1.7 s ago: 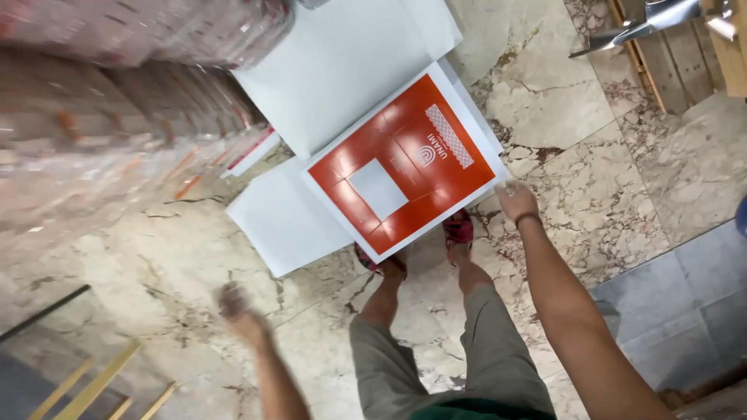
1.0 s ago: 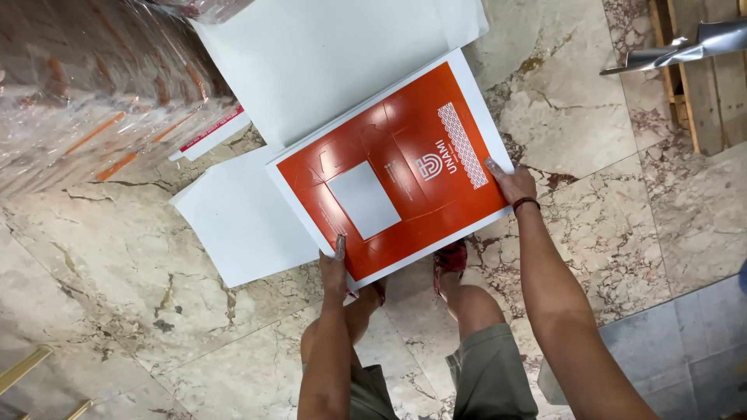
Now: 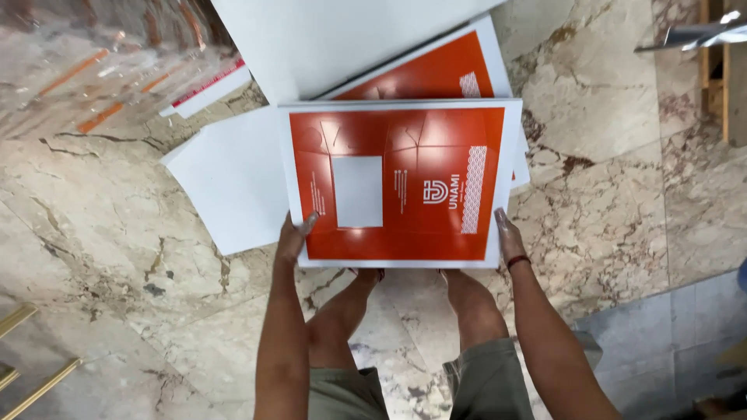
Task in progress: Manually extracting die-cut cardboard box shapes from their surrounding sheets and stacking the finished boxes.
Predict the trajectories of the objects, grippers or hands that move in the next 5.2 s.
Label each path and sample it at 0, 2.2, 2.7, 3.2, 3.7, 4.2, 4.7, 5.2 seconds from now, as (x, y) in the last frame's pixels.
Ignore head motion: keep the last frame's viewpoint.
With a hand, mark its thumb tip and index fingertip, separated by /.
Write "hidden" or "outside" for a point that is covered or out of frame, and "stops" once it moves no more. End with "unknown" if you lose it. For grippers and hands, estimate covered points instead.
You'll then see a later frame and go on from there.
stack of red printed cardboard sheets: (399, 184) outside outside outside outside outside outside outside
right hand: (495, 205)/(496, 209) outside outside outside outside outside outside outside

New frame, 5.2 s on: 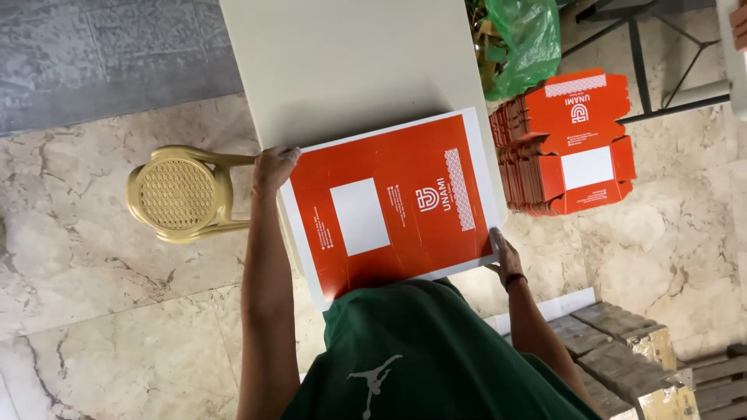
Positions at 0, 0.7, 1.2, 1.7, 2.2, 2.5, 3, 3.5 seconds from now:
stack of red printed cardboard sheets: (389, 208) (397, 193) (396, 195) (394, 191) (393, 197) (394, 193) (394, 191) (399, 193)
left hand: (303, 145)/(292, 144) (297, 187)/(265, 182) (322, 265)/(310, 261) (331, 269)/(310, 265) (342, 274)/(315, 262) (343, 274)/(312, 261) (343, 273)/(312, 259) (305, 205)/(282, 188)
right hand: (496, 222)/(497, 234) (502, 217)/(500, 225) (492, 223)/(500, 220) (490, 224)/(501, 223) (494, 228)/(499, 228) (493, 226)/(501, 227) (492, 224)/(503, 225) (491, 221)/(511, 224)

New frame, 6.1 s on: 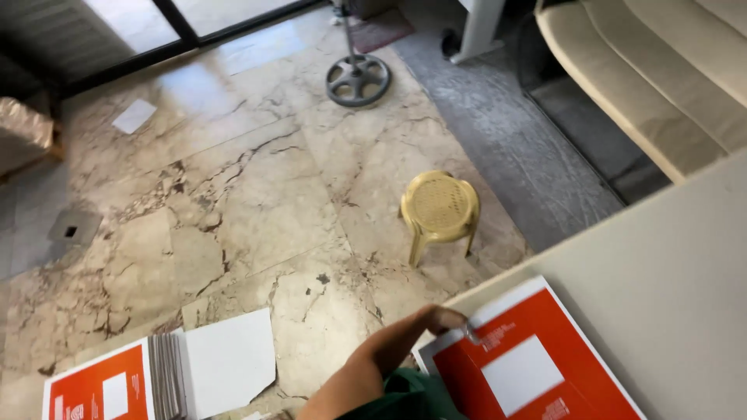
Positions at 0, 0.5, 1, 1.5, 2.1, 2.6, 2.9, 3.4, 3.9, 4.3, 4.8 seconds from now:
thin batch of red die-cut sheets: (537, 373) outside (519, 419) (545, 413) (528, 397) (518, 394) (513, 397) (527, 410) (523, 404) (531, 412) outside
left hand: (483, 339)/(483, 343) (454, 350)/(462, 335) (416, 352)/(425, 334) (450, 355)/(448, 326) (447, 342)/(434, 324) (430, 335)/(429, 333) (422, 338)/(423, 333) (429, 356)/(432, 326) outside outside outside

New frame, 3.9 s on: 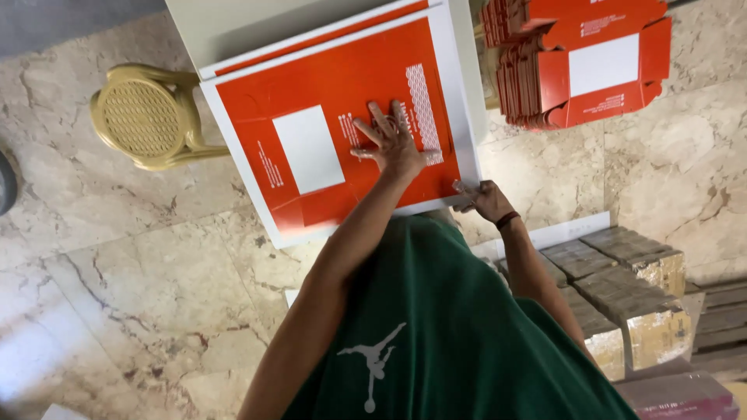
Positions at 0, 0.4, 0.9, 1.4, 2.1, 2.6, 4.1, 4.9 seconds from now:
thin batch of red die-cut sheets: (342, 134) (344, 135) (351, 141) (350, 135) (356, 129) (368, 144) (375, 138) (381, 141)
left hand: (431, 154)/(396, 104) (431, 152)/(399, 96) (397, 131)/(417, 87) (402, 131)/(419, 89) (373, 194)/(403, 151) (389, 204)/(420, 160) (331, 223)/(353, 176) (323, 211)/(344, 161)
right hand: (456, 188)/(458, 194) (468, 170)/(467, 182) (422, 33)/(445, 61) (436, 51)/(454, 74) (412, 204)/(403, 205) (408, 207)/(403, 203) (348, 239)/(355, 233) (322, 265)/(332, 245)

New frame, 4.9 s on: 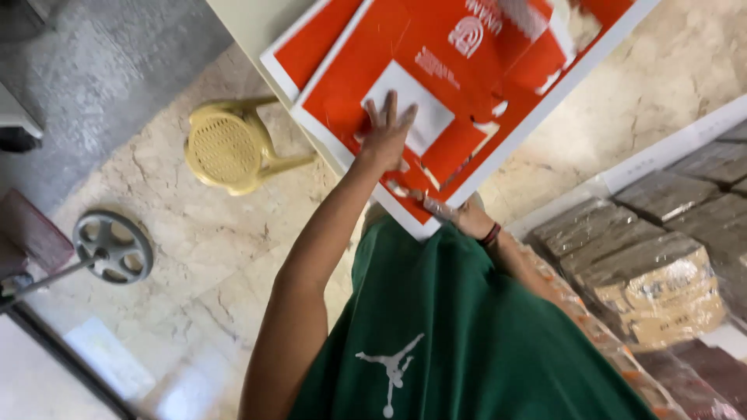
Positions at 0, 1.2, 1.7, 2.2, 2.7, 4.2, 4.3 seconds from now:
thin batch of red die-cut sheets: (441, 76) (430, 20) (401, 112) (393, 103) (398, 97) (415, 96) (416, 94)
left hand: (402, 167)/(409, 106) (354, 103)/(352, 107) (452, 206)/(465, 200) (496, 133)/(486, 86) (502, 107)/(505, 49) (454, 149)/(437, 87) (446, 144)/(437, 82)
right hand: (418, 207)/(422, 188) (569, 62)/(584, 36) (548, 98)/(555, 115) (507, 96)/(528, 103) (515, 96)/(537, 110) (471, 147)/(476, 141) (469, 143)/(468, 139)

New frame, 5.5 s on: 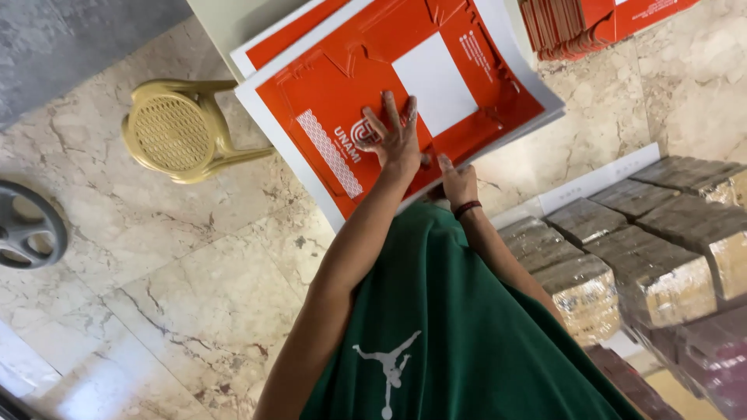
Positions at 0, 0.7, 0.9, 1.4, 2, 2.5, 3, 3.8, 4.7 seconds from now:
left hand: (415, 154)/(411, 99) (415, 153)/(407, 97) (412, 148)/(404, 99) (354, 202)/(318, 206) (390, 233)/(342, 201) (374, 232)/(325, 205) (338, 178)/(306, 185) (329, 187)/(296, 181) (306, 173)/(263, 167)
right hand: (436, 152)/(442, 175) (447, 175)/(444, 167) (448, 170)/(446, 169) (522, 97)/(540, 82) (511, 101)/(524, 88) (516, 102)/(533, 84) (510, 76)/(536, 78) (504, 58)/(526, 41) (531, 42)/(559, 22)

